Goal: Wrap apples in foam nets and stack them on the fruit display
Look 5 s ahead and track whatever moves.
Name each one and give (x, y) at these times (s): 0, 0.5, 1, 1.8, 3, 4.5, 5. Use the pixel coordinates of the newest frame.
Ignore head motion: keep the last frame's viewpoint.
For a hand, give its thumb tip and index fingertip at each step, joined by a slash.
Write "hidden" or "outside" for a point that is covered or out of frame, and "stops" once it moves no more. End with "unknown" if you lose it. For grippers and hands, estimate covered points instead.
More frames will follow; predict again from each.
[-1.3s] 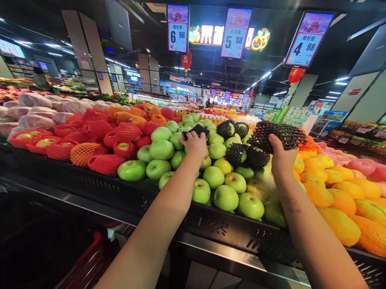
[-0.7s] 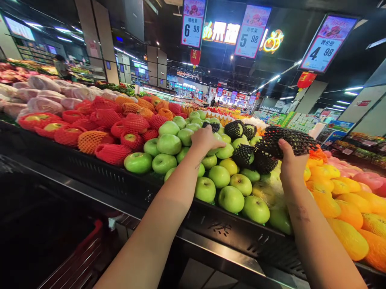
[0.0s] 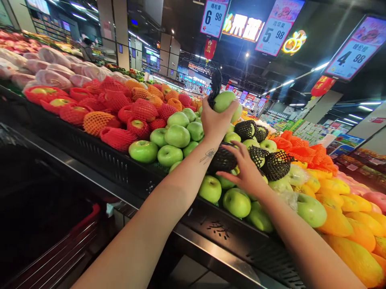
apple wrapped in black foam net: (222, 160) (231, 163) stops
green apple: (227, 105) (246, 109) (269, 151) (302, 147) (300, 152) (286, 154) (273, 144)
black foam net: (215, 85) (229, 101) (285, 126) (278, 127) (282, 130) (284, 147) (275, 132)
left hand: (236, 101)/(218, 92) (244, 102)/(239, 99) (271, 136)/(274, 131) (260, 124)/(252, 140) (273, 130)/(262, 128) (275, 145)/(274, 141) unknown
right hand: (218, 173)/(222, 146) (252, 156)/(249, 137) (275, 144)/(265, 144) (324, 147)/(299, 137) (332, 154)/(300, 140) (258, 163)/(291, 138) (278, 152)/(292, 142)

